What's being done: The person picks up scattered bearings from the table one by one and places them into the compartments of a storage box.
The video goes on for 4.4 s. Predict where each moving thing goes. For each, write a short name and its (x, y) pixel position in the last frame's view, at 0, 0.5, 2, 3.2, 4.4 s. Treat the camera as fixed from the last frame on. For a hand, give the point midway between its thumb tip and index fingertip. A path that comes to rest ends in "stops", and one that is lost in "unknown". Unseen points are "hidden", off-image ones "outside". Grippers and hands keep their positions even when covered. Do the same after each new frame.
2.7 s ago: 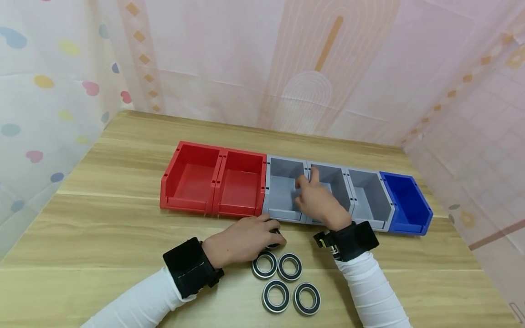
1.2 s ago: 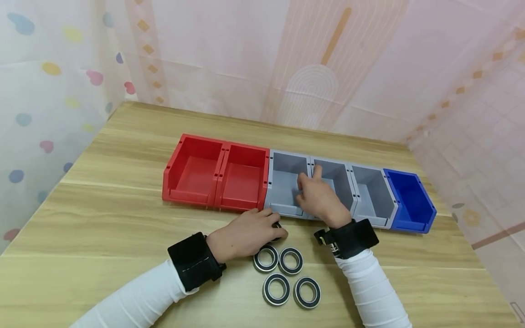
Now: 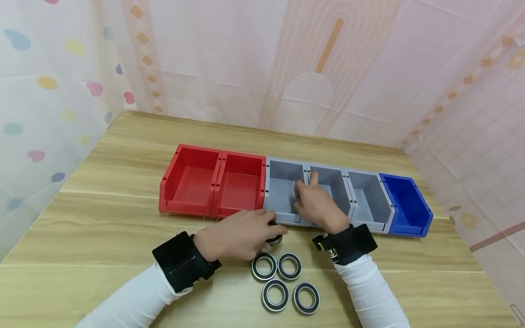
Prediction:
black and silver ring bearing: (272, 234) (263, 207) (200, 163) (197, 177) (201, 186)
left hand: (265, 240) (257, 215) (197, 165) (193, 180) (195, 189)

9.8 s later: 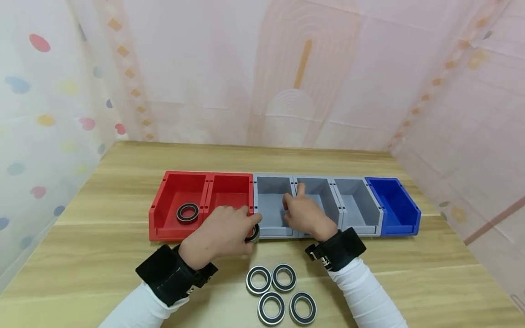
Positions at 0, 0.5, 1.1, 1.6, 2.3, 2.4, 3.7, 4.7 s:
black and silver ring bearing: (249, 232) (245, 215) (237, 200) (236, 201) (237, 208) (237, 210) (237, 213) (234, 213)
left hand: (243, 234) (238, 214) (229, 204) (227, 202) (228, 211) (228, 211) (227, 213) (218, 187)

